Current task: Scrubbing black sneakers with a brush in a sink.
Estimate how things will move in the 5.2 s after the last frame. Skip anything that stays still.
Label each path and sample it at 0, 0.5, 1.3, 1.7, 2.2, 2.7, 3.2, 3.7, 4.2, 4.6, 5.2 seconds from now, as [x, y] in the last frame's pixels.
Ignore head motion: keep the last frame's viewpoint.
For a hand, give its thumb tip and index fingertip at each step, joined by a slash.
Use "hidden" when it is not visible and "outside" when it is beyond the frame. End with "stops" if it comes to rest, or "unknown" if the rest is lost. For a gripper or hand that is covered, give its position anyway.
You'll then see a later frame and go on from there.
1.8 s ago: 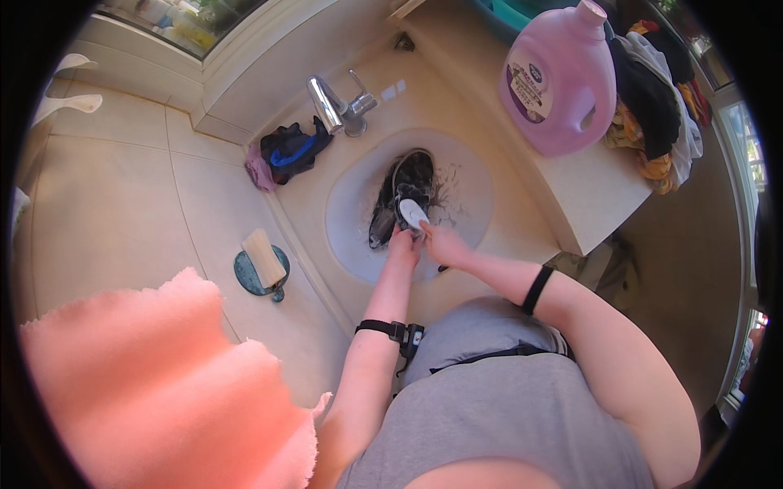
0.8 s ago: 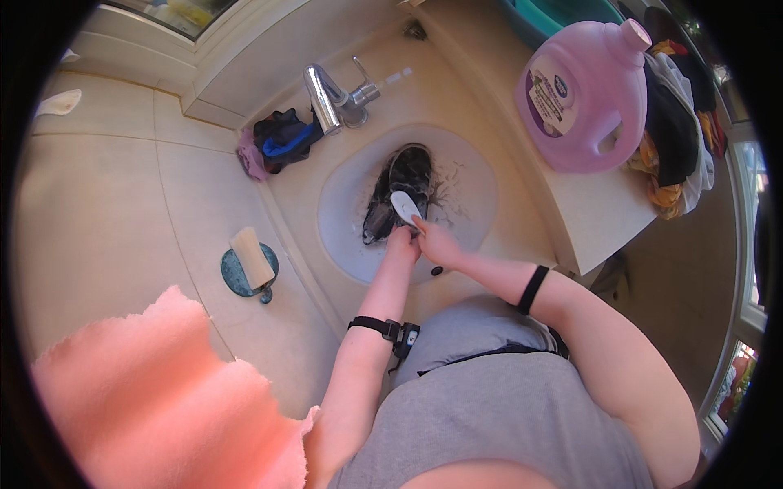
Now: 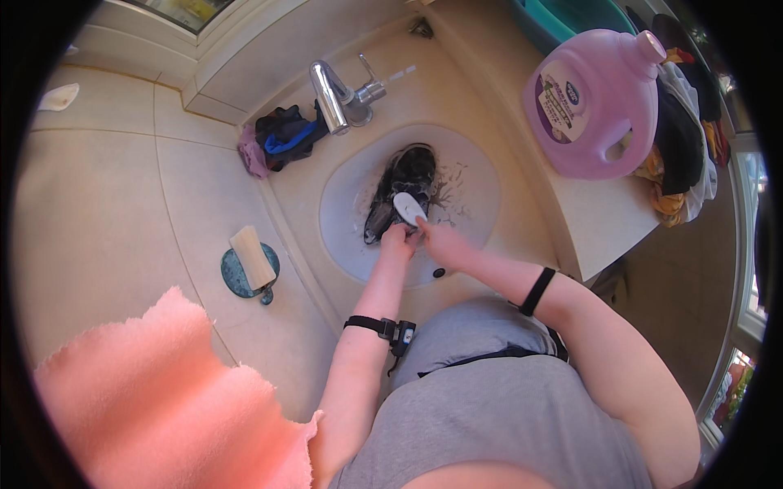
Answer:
white scrub brush: [411, 210] [425, 207] [416, 227] [425, 219] [416, 225] [423, 209] [415, 218] [406, 207] [420, 220] [442, 214] [427, 218]
left hand: [404, 228]/[402, 219] [416, 222]/[409, 212] [399, 224]/[386, 208] [399, 226]/[389, 213] [397, 221]/[387, 205] [405, 226]/[395, 208] [400, 223]/[398, 206] [401, 220]/[404, 209] [410, 226]/[409, 219] [418, 225]/[415, 216] [408, 229]/[399, 211]
right hand: [430, 230]/[419, 211] [439, 229]/[428, 211] [437, 247]/[421, 228] [442, 238]/[426, 223] [439, 243]/[422, 228] [437, 232]/[422, 213] [434, 243]/[417, 223] [429, 232]/[411, 213] [435, 242]/[420, 225] [457, 234]/[441, 217] [450, 238]/[431, 220]

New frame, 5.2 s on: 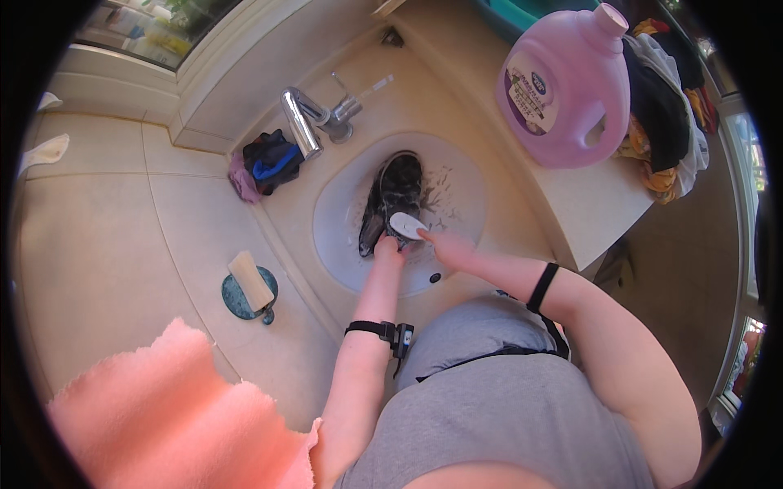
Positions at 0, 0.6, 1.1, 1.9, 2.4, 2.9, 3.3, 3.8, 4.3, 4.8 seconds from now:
light purple cloth: [241, 178] [241, 178] [234, 179] [346, 204] [338, 186] [319, 142] [309, 133] [326, 145] [314, 150] [329, 132]
chrome faucet handle: [345, 95] [345, 95] [345, 95] [332, 86] [305, 92] stops
left hand: [399, 237]/[389, 221] [390, 229]/[381, 213] [261, 182]/[246, 181] [328, 180]/[324, 195] [331, 169]/[320, 151] [262, 109]/[251, 105] [292, 121]/[282, 117] [288, 112]/[287, 112] [286, 151]/[277, 145] [292, 114]/[294, 113]
right hand: [440, 242]/[420, 226] [436, 222]/[420, 210] [412, 189]/[401, 166] [340, 101]/[338, 79] [351, 125]/[344, 115] [325, 91]/[329, 92] [329, 107]/[324, 93] [326, 118]/[313, 98] [307, 62]/[311, 72] [341, 88]/[348, 94]

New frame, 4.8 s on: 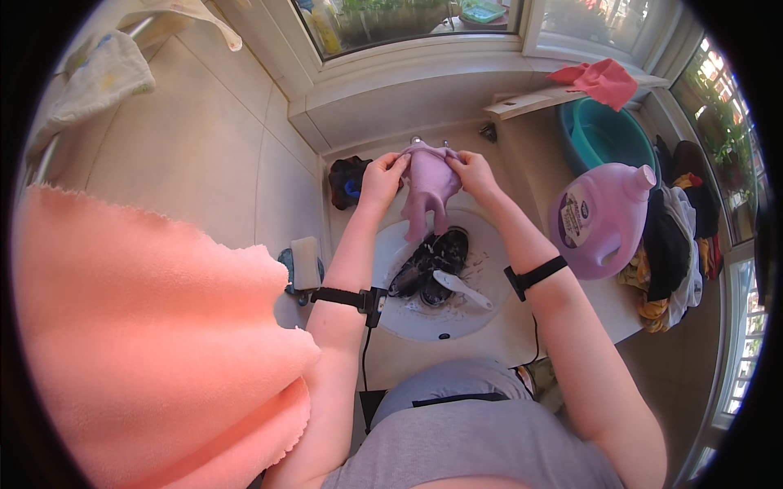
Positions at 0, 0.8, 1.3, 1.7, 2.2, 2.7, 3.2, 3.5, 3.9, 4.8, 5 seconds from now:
left hand: [408, 155]/[407, 156] [447, 187]/[419, 135] [410, 178]/[420, 161] [420, 194]/[417, 173] [431, 198]/[419, 173] [386, 216]/[380, 205] [396, 235]/[388, 228] [398, 236]/[388, 230] [394, 194]/[380, 174] [409, 173]/[398, 156] [400, 176]/[405, 171]
right hand: [447, 155]/[448, 163] [452, 173]/[452, 165] [450, 177]/[441, 167] [438, 181]/[430, 168] [466, 156]/[457, 152] [440, 155]/[440, 152] [440, 158]/[441, 153] [440, 158]/[443, 152] [440, 159]/[439, 156] [430, 171]/[422, 159] [426, 176]/[416, 157]

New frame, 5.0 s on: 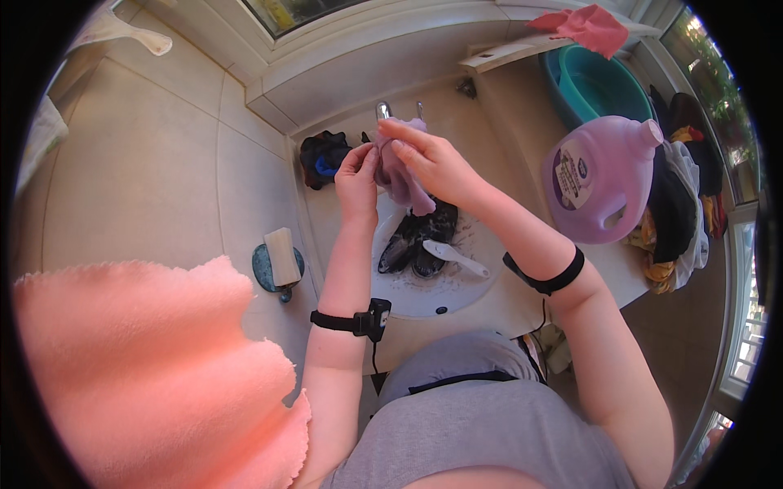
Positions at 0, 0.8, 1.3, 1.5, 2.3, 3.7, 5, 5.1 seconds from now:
light purple cloth: [399, 171] [401, 163] [407, 187] stops
blue and dark gray cloth: [327, 163] [327, 163] [342, 156] [324, 155] [409, 114] [359, 97] [315, 132] [312, 130]
left hand: [371, 148]/[376, 142] [377, 141]/[381, 128] [323, 151]/[318, 148] [304, 132]/[300, 124] [405, 148]/[400, 145] [299, 105]/[305, 92] [240, 95]/[248, 82] [243, 111]/[232, 92]
right hand: [397, 147]/[384, 126] [417, 136]/[406, 111] [421, 131]/[417, 111] [412, 126]/[411, 116] [442, 110]/[441, 117] [433, 56]/[427, 38] [361, 116]/[373, 95] [362, 85]/[358, 89]

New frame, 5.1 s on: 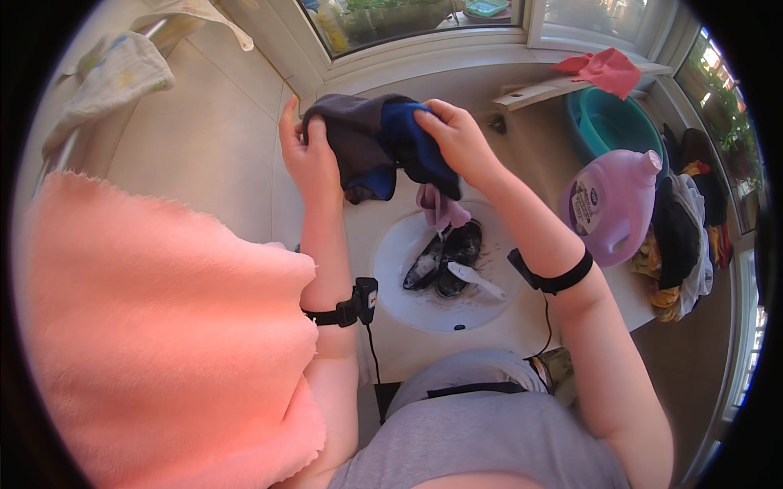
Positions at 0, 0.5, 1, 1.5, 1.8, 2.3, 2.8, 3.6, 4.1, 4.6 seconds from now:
white scrub brush: [472, 278] [472, 278] [472, 278] [472, 278] [472, 278] [472, 278] [472, 278] [472, 278] [463, 272] [455, 274]
blue and dark gray cloth: [377, 141] [418, 178] [408, 133] [441, 164] [434, 152] [429, 154] [436, 166] stops
left hand: [316, 116]/[307, 99] [415, 210]/[370, 146] [359, 166]/[345, 153] [403, 196]/[393, 164] [423, 159]/[415, 137] [421, 170]/[417, 150] [397, 181]/[390, 168] [442, 250]/[440, 251] [458, 278]/[455, 277] [437, 290]/[433, 284]
right hand: [417, 111]/[412, 115] [410, 119]/[396, 135] [448, 105]/[431, 87] [471, 181]/[460, 150] [449, 155]/[448, 138] [442, 165]/[438, 146] [460, 144]/[458, 138] [451, 152]/[455, 144] [476, 286]/[477, 267] [472, 280]/[461, 269]

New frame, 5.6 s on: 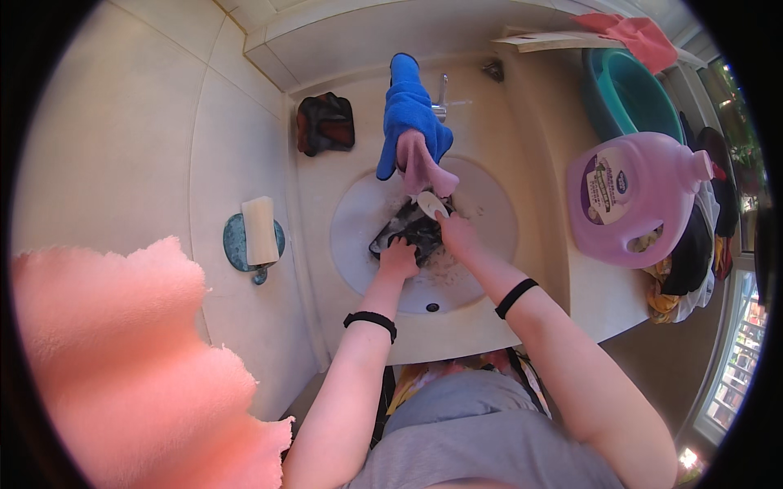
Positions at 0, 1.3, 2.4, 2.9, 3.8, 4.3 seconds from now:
white scrub brush: [432, 207] [445, 209] [446, 227] [433, 221] [421, 238] [429, 222]
black sneaker: [418, 231] [421, 249] [430, 259] [432, 251] [423, 258] [431, 249]
black sneaker: [388, 235] [396, 229] [409, 225] [403, 231] [390, 246] [401, 232]
left hand: [411, 266]/[410, 247] [398, 252]/[402, 251] [424, 274]/[423, 244] [420, 280]/[431, 265] [423, 272]/[430, 263] [426, 272]/[434, 245]
right hand: [439, 227]/[433, 214] [456, 223]/[448, 217] [441, 244]/[435, 231] [436, 233]/[428, 221] [437, 236]/[428, 221] [436, 224]/[428, 208]

